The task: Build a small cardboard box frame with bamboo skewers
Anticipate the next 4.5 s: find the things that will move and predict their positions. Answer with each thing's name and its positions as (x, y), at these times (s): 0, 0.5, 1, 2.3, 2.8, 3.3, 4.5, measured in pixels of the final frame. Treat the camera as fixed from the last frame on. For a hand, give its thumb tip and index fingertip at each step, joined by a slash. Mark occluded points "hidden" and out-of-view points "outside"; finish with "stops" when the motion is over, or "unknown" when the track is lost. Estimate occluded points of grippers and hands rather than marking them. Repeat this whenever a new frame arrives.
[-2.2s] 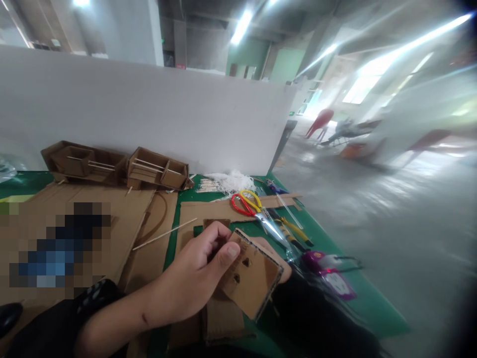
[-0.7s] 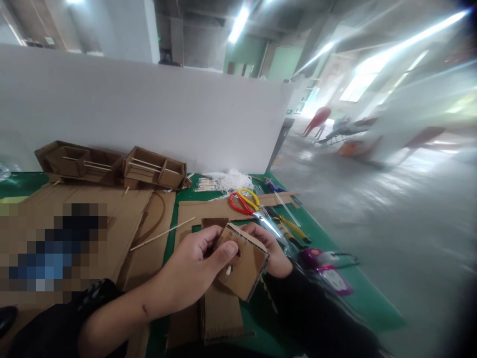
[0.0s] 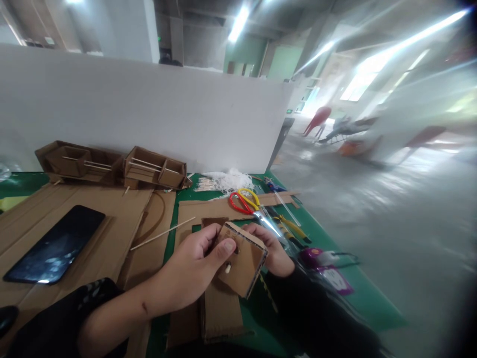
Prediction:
small cardboard box frame: (241, 261) (241, 261) (236, 258) (228, 244) (235, 245) (237, 245) (234, 252)
bamboo skewer: hidden (236, 251) (233, 247) (228, 220) (234, 223) (235, 222) hidden
bamboo skewer: (228, 268) (228, 268) (228, 263) (228, 235) (238, 234) (240, 232) hidden
left hand: (234, 238)/(234, 248) (236, 238)/(235, 249) (235, 237)/(234, 250) (227, 223)/(235, 226) (229, 227)/(237, 228) (230, 230)/(234, 232) (224, 239)/(221, 239)
right hand: (244, 244)/(245, 240) (243, 246)/(244, 232) (243, 248)/(239, 233) (220, 274)/(209, 245) (221, 274)/(209, 254) (250, 245)/(241, 232) (226, 229)/(211, 210)

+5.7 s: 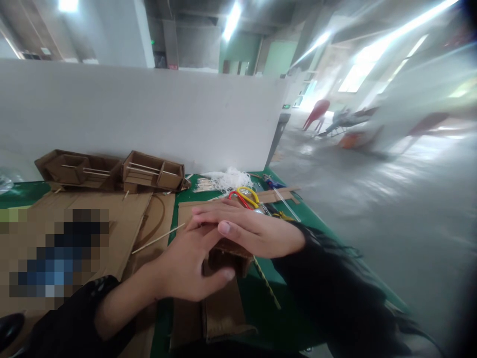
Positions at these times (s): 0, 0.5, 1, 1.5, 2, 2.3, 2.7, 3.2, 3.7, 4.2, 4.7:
small cardboard box frame: (231, 259) (227, 265) (226, 266) (226, 268) (224, 265) (225, 266) (227, 265) (229, 265) stops
bamboo skewer: hidden (222, 247) (222, 230) (219, 235) (218, 233) (217, 234) (217, 236) (217, 239) (219, 239) (223, 244) (220, 239)
bamboo skewer: hidden (231, 251) (230, 251) (228, 254) (227, 242) (229, 243) (231, 240) (232, 240) (234, 238) (238, 240) (235, 236)
left hand: (230, 271)/(241, 227) (220, 257)/(234, 241) (220, 245)/(238, 244) (220, 247)/(233, 250) (221, 248)/(237, 240) (220, 250)/(238, 241) (220, 251)/(241, 240) (218, 255)/(242, 245) (217, 259)/(244, 244) (220, 276)/(247, 249) (216, 270)/(244, 245)
right hand: (218, 227)/(193, 217) (214, 226)/(190, 214) (235, 230)/(230, 229) (229, 234)/(225, 233) (236, 295)/(217, 236) (232, 293)/(215, 244) (232, 290)/(218, 242) (231, 289)/(219, 242) (233, 289)/(222, 244) (240, 298)/(229, 237) (257, 256)/(230, 229)

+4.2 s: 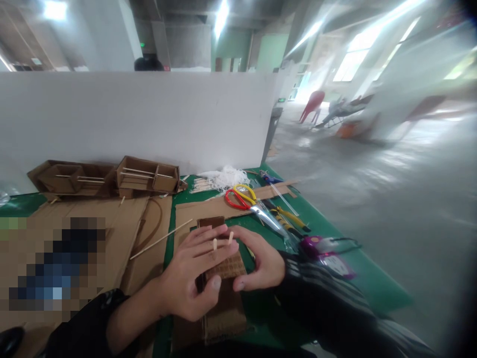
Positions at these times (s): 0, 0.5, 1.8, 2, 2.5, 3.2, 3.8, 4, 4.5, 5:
left hand: (213, 277)/(238, 248) (209, 272)/(235, 244) (209, 270)/(234, 239) (209, 272)/(235, 240) (210, 271)/(235, 240) (210, 266)/(236, 239) (221, 274)/(241, 245) (220, 271)/(240, 246) (217, 269)/(239, 242) (217, 269)/(238, 242)
right hand: (234, 299)/(221, 237) (248, 255)/(222, 229) (219, 285)/(206, 266) (219, 283)/(206, 267) (224, 279)/(207, 266) (222, 278)/(206, 268) (222, 278)/(207, 271) (222, 277)/(207, 273) (222, 275)/(211, 271) (246, 247)/(230, 218)

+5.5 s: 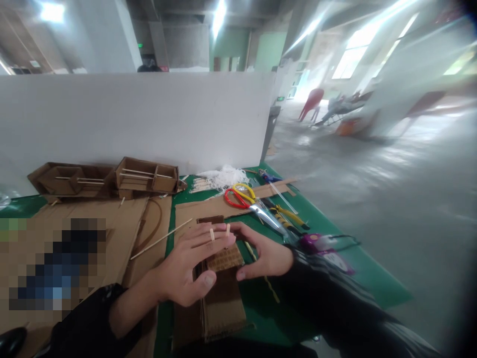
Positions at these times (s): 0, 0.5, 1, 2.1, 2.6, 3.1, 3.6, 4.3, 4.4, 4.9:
small cardboard box frame: (224, 260) (224, 261) (223, 265) (225, 267) (228, 262) (227, 261) (225, 259) (224, 262) (223, 261) (218, 244)
bamboo skewer: (212, 236) (213, 238) (214, 241) (212, 237) (214, 241) (214, 240) (210, 235) (213, 235) (213, 234) (199, 224)
bamboo skewer: (227, 234) (227, 237) (228, 240) (228, 241) (232, 236) (231, 235) (226, 229) (227, 229) (227, 228) (213, 227)
left hand: (214, 275)/(233, 240) (216, 275)/(233, 240) (216, 262)/(234, 240) (215, 251)/(238, 239) (221, 281)/(236, 244) (220, 281)/(236, 241) (218, 269)/(232, 234) (218, 270)/(233, 239) (218, 268)/(233, 238) (204, 230)/(211, 210)
right hand: (239, 282)/(221, 226) (237, 276)/(219, 233) (234, 278)/(215, 234) (234, 290)/(214, 237) (234, 283)/(223, 229) (243, 237)/(239, 240) unknown

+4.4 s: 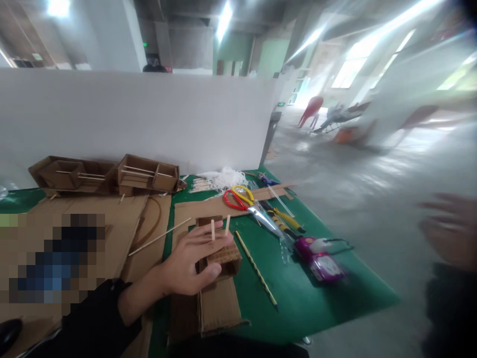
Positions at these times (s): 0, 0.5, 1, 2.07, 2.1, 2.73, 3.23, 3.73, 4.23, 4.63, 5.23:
small cardboard box frame: (223, 259) (218, 241) (215, 243) (219, 249) (219, 249) (218, 240) (220, 246) (223, 248) stops
bamboo skewer: (213, 232) (201, 222) (200, 222) (206, 229) (207, 229) (211, 220) (212, 229) (218, 233) (221, 235) stops
bamboo skewer: (227, 227) (214, 226) (211, 222) (217, 227) (217, 227) (220, 216) (221, 224) (226, 226) (229, 228) stops
left hand: (217, 265)/(233, 237) (206, 228)/(212, 209) (203, 223)/(209, 207) (209, 232)/(217, 219) (208, 230)/(216, 216) (219, 199)/(217, 205) (223, 209)/(227, 211) (226, 214)/(223, 222) (230, 216)/(224, 225) (230, 214)/(223, 224) (231, 215)/(227, 223)

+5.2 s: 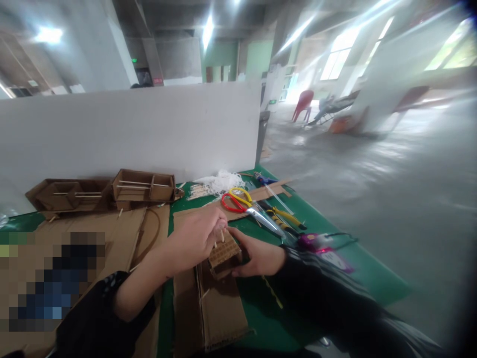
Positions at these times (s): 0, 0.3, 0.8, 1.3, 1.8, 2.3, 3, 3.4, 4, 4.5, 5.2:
bamboo skewer: (222, 235) (223, 236) (224, 242) (224, 241) hidden hidden (227, 245) (228, 239) (228, 229) stops
left hand: (222, 222)/(220, 230) (223, 221)/(221, 231) (223, 223)/(221, 231) (221, 223)/(224, 230) (230, 227)/(235, 220) (230, 229)/(239, 222) (227, 224)/(237, 220) (229, 226)/(238, 223) (231, 237)/(236, 230) stops
right hand: (234, 278)/(218, 228) (234, 279)/(220, 224) (234, 263)/(221, 224) (230, 274)/(217, 237) (230, 259)/(224, 222) (234, 254)/(226, 223) (231, 276)/(218, 229) (226, 260)/(224, 223) (239, 251)/(231, 221) (224, 265)/(222, 224) (226, 278)/(212, 237)

